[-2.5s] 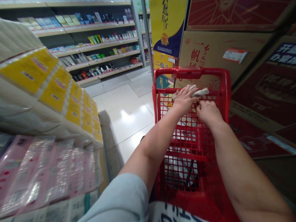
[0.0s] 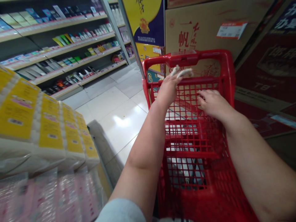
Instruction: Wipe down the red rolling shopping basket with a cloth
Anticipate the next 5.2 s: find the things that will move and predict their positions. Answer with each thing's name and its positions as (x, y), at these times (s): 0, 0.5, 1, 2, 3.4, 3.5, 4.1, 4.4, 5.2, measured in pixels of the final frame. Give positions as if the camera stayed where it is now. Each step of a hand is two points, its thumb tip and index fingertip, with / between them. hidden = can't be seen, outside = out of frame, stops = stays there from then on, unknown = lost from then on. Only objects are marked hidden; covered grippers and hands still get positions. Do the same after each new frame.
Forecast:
off-white cleaning cloth: (181, 73) (181, 73) (189, 76) (200, 78) (181, 73) (173, 70) (173, 71) (169, 67) (185, 84)
left hand: (177, 84)/(186, 76) (177, 85)/(189, 71) (177, 86)/(188, 76) (186, 89)/(196, 83) (175, 87)/(185, 74) (174, 85)/(182, 73) (179, 86)/(184, 76) (169, 81)/(175, 67) (177, 83)/(183, 77)

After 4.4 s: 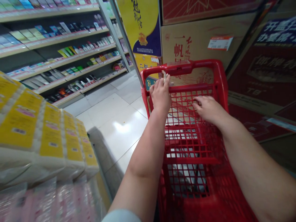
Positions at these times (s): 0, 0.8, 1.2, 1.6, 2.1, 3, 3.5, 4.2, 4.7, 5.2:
off-white cleaning cloth: (166, 76) (181, 91) (179, 93) (178, 91) (153, 85) (169, 87) (176, 89) (173, 87) (177, 87) (179, 86)
left hand: (166, 89)/(171, 76) (174, 90)/(179, 85) (179, 92)/(177, 92) (169, 97)/(178, 82) (163, 94)/(165, 84) (167, 94)/(175, 85) (168, 95)/(178, 84) (169, 95)/(176, 84) (172, 93)/(178, 83) (172, 93)/(179, 83)

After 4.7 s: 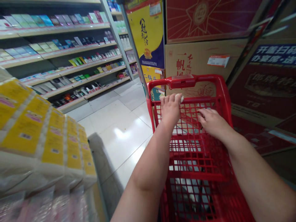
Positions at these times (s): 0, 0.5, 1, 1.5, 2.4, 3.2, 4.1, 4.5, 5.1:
off-white cleaning cloth: (180, 98) (183, 98) (171, 95) (188, 96) (175, 94) (192, 111) (177, 114) (164, 102) (145, 90)
red rolling shopping basket: (194, 155) (192, 155) (192, 154) (190, 154) (191, 156) (198, 162) (186, 159) (171, 141) (153, 125)
left hand: (176, 104)/(181, 95) (176, 104)/(182, 95) (172, 102)/(176, 93) (181, 104)/(188, 95) (174, 107)/(181, 93) (188, 126)/(182, 125) (173, 124)/(169, 126) (159, 112)/(158, 114) (141, 101)/(137, 104)
right hand: (199, 116)/(197, 112) (199, 115)/(196, 111) (199, 115)/(197, 111) (199, 114)/(196, 111) (197, 114)/(194, 112) (200, 116)/(199, 117) (183, 116)/(176, 112) (168, 103)/(161, 96) (146, 87)/(142, 86)

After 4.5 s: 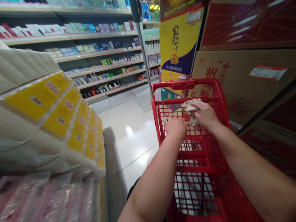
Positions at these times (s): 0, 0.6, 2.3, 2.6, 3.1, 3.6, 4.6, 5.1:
off-white cleaning cloth: (191, 110) (169, 94) hidden (161, 87) (160, 88) (166, 88) (170, 90) (172, 91)
red rolling shopping basket: (195, 155) (172, 131) (169, 118) stops
left hand: (184, 120)/(181, 121) (162, 104)/(158, 106) (158, 99)/(156, 99) (158, 99)/(156, 98) (156, 102)/(156, 100) (156, 103)/(157, 102) (157, 105)/(158, 104) (157, 106)/(159, 104)
right hand: (195, 111)/(188, 103) (171, 91)/(167, 90) unknown

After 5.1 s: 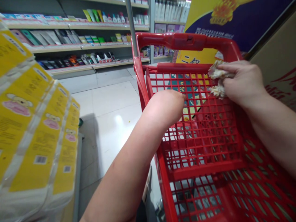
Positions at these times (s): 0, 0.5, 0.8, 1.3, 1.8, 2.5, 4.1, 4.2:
off-white cleaning cloth: (218, 77) (219, 79) (220, 80) (215, 83) (223, 83) (219, 84) (219, 88) (222, 85)
left hand: (183, 106)/(184, 101) (184, 106)/(184, 103) (184, 106)/(185, 102) (184, 106)/(186, 102) (187, 106)/(187, 103) stops
right hand: (218, 78)/(214, 68) (219, 81)/(215, 71) (220, 80)/(218, 69) (216, 85)/(211, 76) (223, 86)/(216, 76) (222, 85)/(213, 76) (220, 83)/(213, 78) (220, 84)/(213, 80)

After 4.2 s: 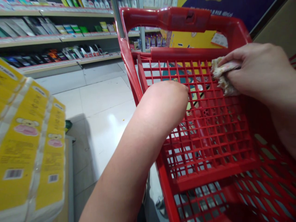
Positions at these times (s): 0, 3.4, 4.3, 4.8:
off-white cleaning cloth: (224, 74) hidden hidden (227, 103)
red rolling shopping basket: (208, 134) hidden (156, 137) (228, 187)
right hand: (223, 73)/(214, 69) (132, 66)/(127, 64) (153, 66)/(145, 67) (235, 111)/(215, 101)

